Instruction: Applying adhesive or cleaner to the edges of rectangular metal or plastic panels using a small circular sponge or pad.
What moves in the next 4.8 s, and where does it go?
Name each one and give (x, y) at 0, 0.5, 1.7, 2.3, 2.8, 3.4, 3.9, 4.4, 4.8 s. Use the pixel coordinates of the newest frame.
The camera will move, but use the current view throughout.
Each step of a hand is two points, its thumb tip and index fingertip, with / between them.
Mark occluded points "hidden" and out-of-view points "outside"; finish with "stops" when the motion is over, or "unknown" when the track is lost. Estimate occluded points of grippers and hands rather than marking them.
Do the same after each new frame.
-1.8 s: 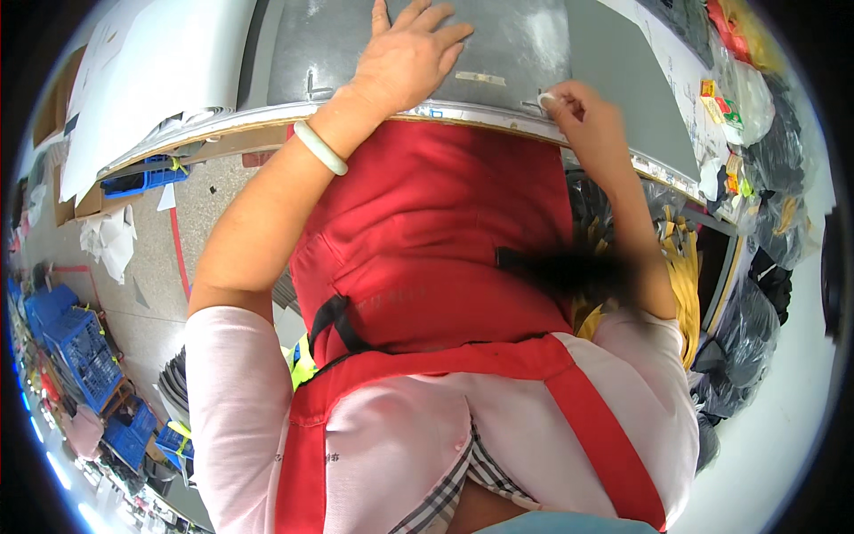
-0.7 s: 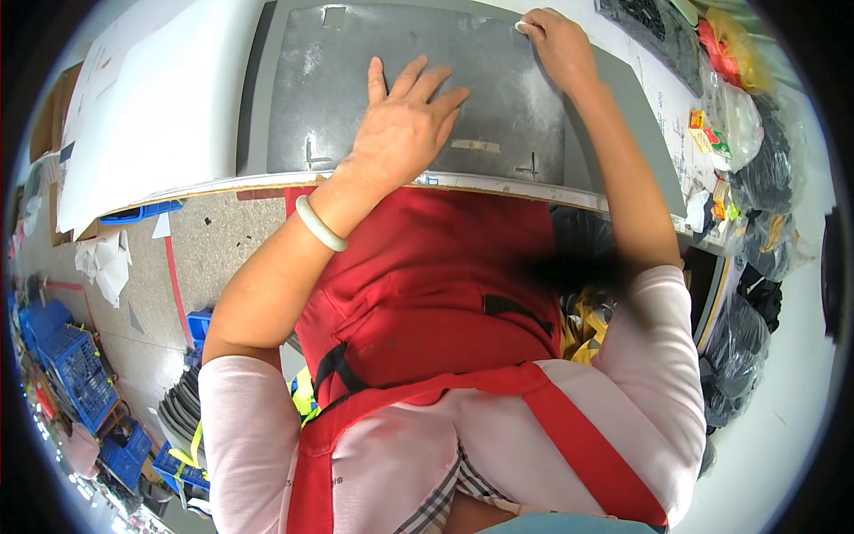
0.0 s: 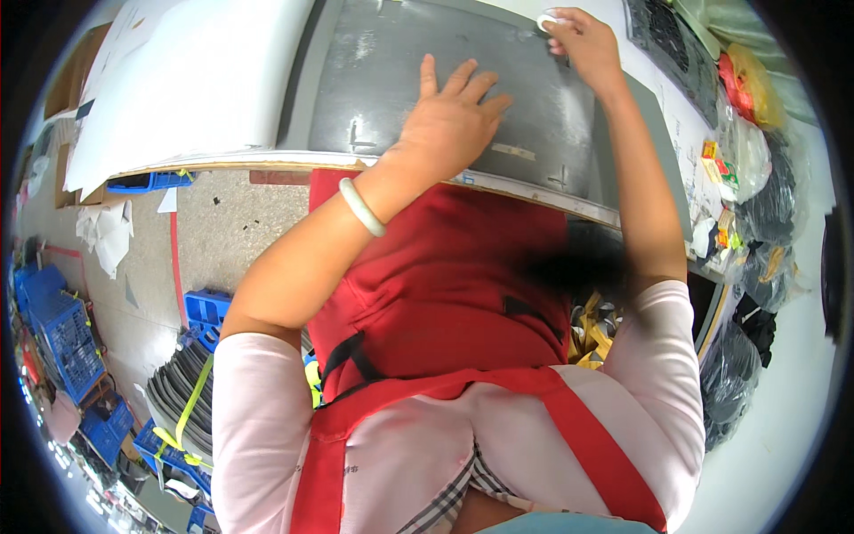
small round white chalk pad: (546, 21) outside (375, 115) (366, 131) (501, 62) (577, 81) (628, 75) (616, 79) (661, 101)
gray rectangular slotted template panel: (460, 83) (460, 83) (460, 83) (460, 83) (460, 83) (470, 76) (486, 42) (473, 52) (480, 69)
gray fabric sheet with white backing: (640, 140) (640, 140) (640, 140) (640, 140) (640, 140) (640, 140) (640, 140) (640, 140) (673, 182)
left hand: (492, 118)/(504, 96) (498, 122)/(511, 97) (507, 136)/(517, 97) (505, 128)/(514, 96) (511, 118)/(520, 92) (495, 120)/(512, 99) (443, 160)/(448, 134) (473, 162)/(495, 148) (584, 139)/(593, 123)
right hand: (549, 17)/(550, 19) outside (367, 110)/(376, 112) (366, 134)/(375, 123) (506, 65)/(508, 61) (581, 85)/(579, 85) (627, 80)/(605, 63) (614, 83)/(586, 69) (657, 101)/(632, 82)

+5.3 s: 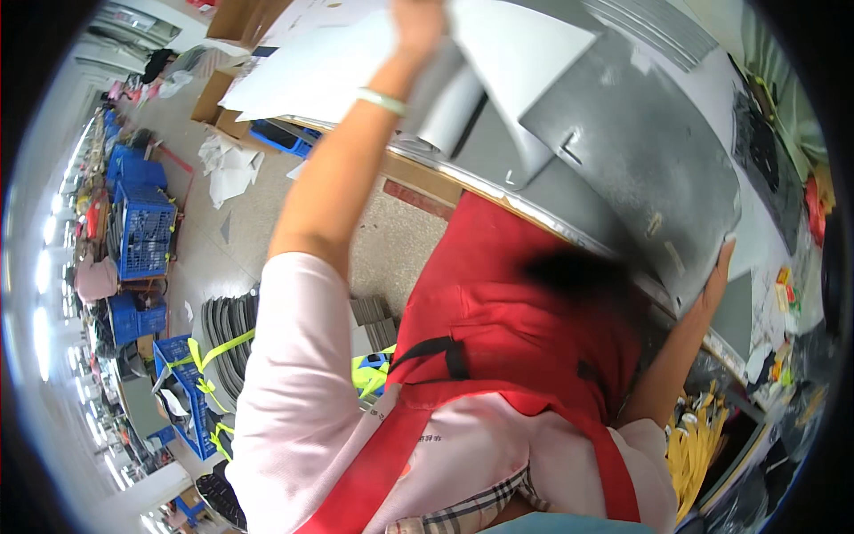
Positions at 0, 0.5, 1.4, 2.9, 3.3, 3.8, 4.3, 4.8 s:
small round white chalk pad: (730, 238) (724, 224) (681, 184) hidden hidden (687, 190) (675, 216) (644, 255)
gray rectangular slotted template panel: (640, 160) (631, 174) (600, 162) (593, 168) stops
gray fabric sheet with white backing: (507, 60) (385, 78) stops
left hand: outside (294, 98)/(291, 110) (514, 162)/(518, 153) (523, 199)/(526, 186) (521, 198)/(524, 185) (592, 212)/(592, 203) (613, 200)/(621, 191) (610, 197)/(621, 182)
right hand: (728, 238)/(712, 221) (723, 228)/(714, 216) (687, 184)/(681, 185) (681, 186)/(686, 195) (678, 186)/(685, 196) (684, 191)/(689, 198) (677, 217)/(673, 219) (648, 258)/(652, 254)

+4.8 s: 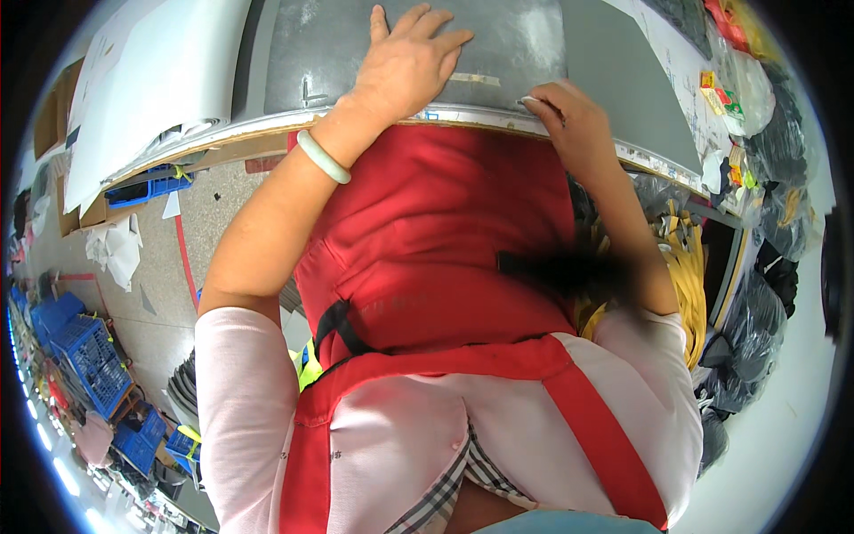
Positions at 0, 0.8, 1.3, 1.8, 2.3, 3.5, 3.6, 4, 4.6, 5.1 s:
small round white chalk pad: (527, 100) (547, 17) outside outside outside (322, 76) (325, 76) (322, 79) (443, 1) (573, 7)
gray rectangular slotted template panel: (420, 47) (420, 47) (420, 47) (420, 47) (420, 47) (420, 47) (420, 47) (420, 47) (420, 47) (439, 33)
left hand: (454, 54)/(461, 33) (457, 55)/(466, 34) (452, 58)/(461, 37) (454, 56)/(461, 33) (463, 63)/(467, 36) (473, 70)/(477, 34) (475, 72)/(478, 38) (483, 66)/(473, 35) (479, 53)/(479, 31) (462, 49)/(466, 30)
right hand: (534, 101)/(537, 95) (548, 17)/(548, 17) outside outside outside (314, 70)/(324, 67) (317, 72)/(328, 69) (324, 85)/(331, 81) outside (576, 5)/(573, 7)

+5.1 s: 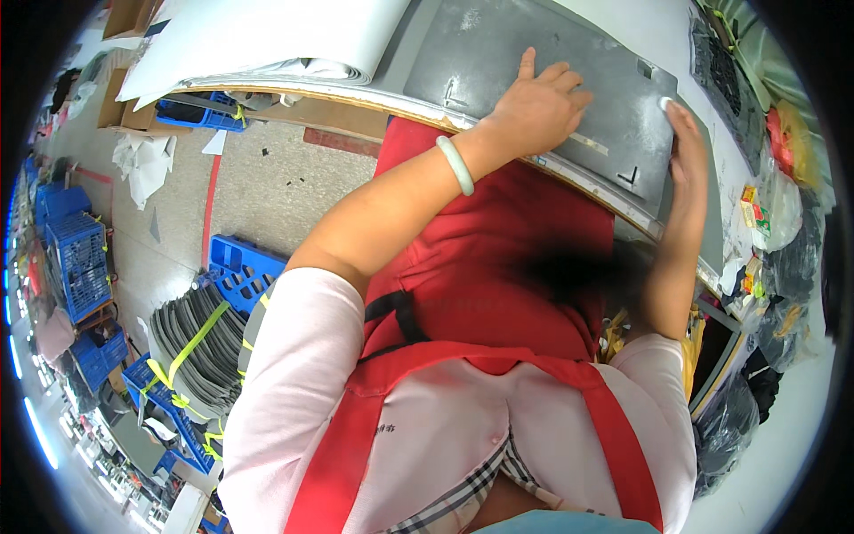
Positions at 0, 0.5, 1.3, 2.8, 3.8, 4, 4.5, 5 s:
small round white chalk pad: (666, 104) (672, 102) (671, 103) (700, 165) (644, 106) (640, 107) stops
gray rectangular slotted template panel: (544, 83) (557, 54) (558, 63) (601, 111) (541, 82) stops
gray fabric sheet with white backing: (705, 180) (705, 180) (575, 146) (326, 4) outside stops
left hand: (577, 111)/(584, 96) (532, 142)/(548, 124) (497, 133)/(524, 122) (144, 21)/(139, 28) (458, 110)/(455, 88) (454, 118)/(449, 96) (454, 115)/(447, 98) (445, 112)/(443, 97)
right hand: (670, 104)/(665, 104) (672, 104)/(663, 96) (674, 108)/(661, 94) (687, 145)/(674, 132) (644, 105)/(645, 113) (643, 109)/(643, 115) stops

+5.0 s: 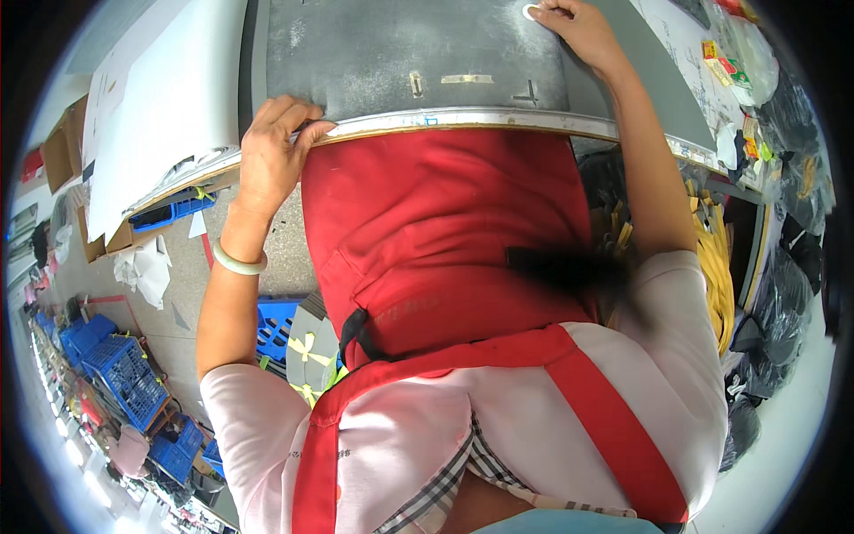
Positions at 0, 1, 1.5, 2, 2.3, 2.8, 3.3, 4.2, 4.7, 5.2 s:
small round white chalk pad: (531, 12) (527, 65) (533, 93) (536, 75) outside outside outside outside (329, 16) (324, 96)
left hand: (322, 126)/(312, 115) (448, 63)/(454, 41) (454, 61)/(455, 39) (450, 61)/(449, 40) (449, 66)/(459, 45) (448, 66)/(458, 43) (453, 64)/(459, 42) (466, 65)/(469, 43) (471, 63)/(465, 40) (476, 78)/(474, 40)
right hand: (532, 13)/(545, 20) (530, 68)/(532, 67) (534, 92)/(536, 83) (534, 76)/(535, 71) outside outside outside outside (322, 10)/(333, 7) (317, 94)/(324, 89)

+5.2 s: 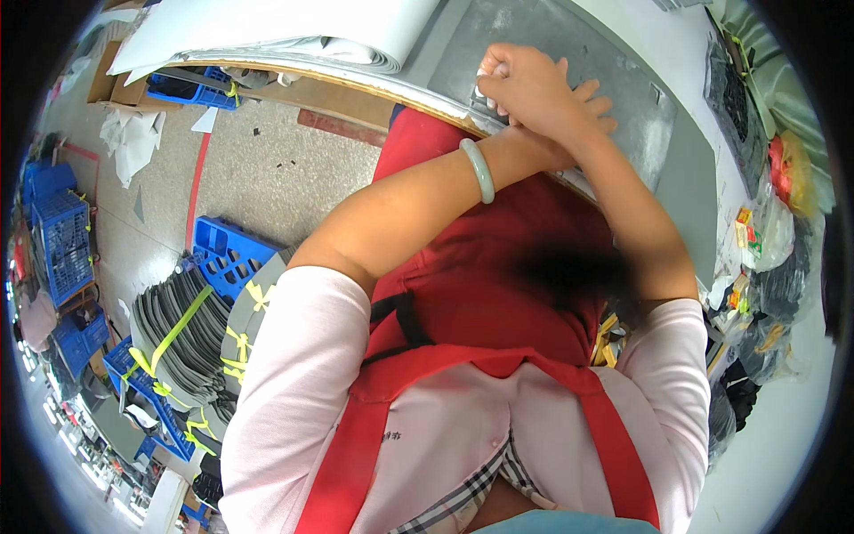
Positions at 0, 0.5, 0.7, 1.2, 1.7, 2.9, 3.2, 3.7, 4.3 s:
small round white chalk pad: (480, 85) (476, 92) (476, 94) (665, 134) (678, 142) (723, 156) (703, 162) (695, 178) (692, 174)
gray rectangular slotted template panel: (555, 83) (555, 83) (555, 83) (555, 83) (578, 81) (628, 87) (607, 84) (638, 79) (616, 104)
gray fabric sheet with white backing: (689, 180) (689, 180) (689, 180) (689, 180) (689, 180) (560, 133) (712, 221) outside outside
left hand: (594, 155)/(608, 125) (594, 144)/(608, 121) (596, 142)/(609, 120) (597, 136)/(604, 119) (598, 207)/(621, 200) (662, 207)/(669, 201) (680, 185)/(684, 179) outside (160, 50)/(134, 73)
right hand: (478, 80)/(483, 79) (481, 94)/(487, 92) (481, 99)/(492, 95) (663, 130)/(666, 134) (673, 144)/(671, 140) (719, 158)/(712, 145) (703, 164)/(698, 153) (696, 180)/(687, 162) (693, 176)/(684, 164)

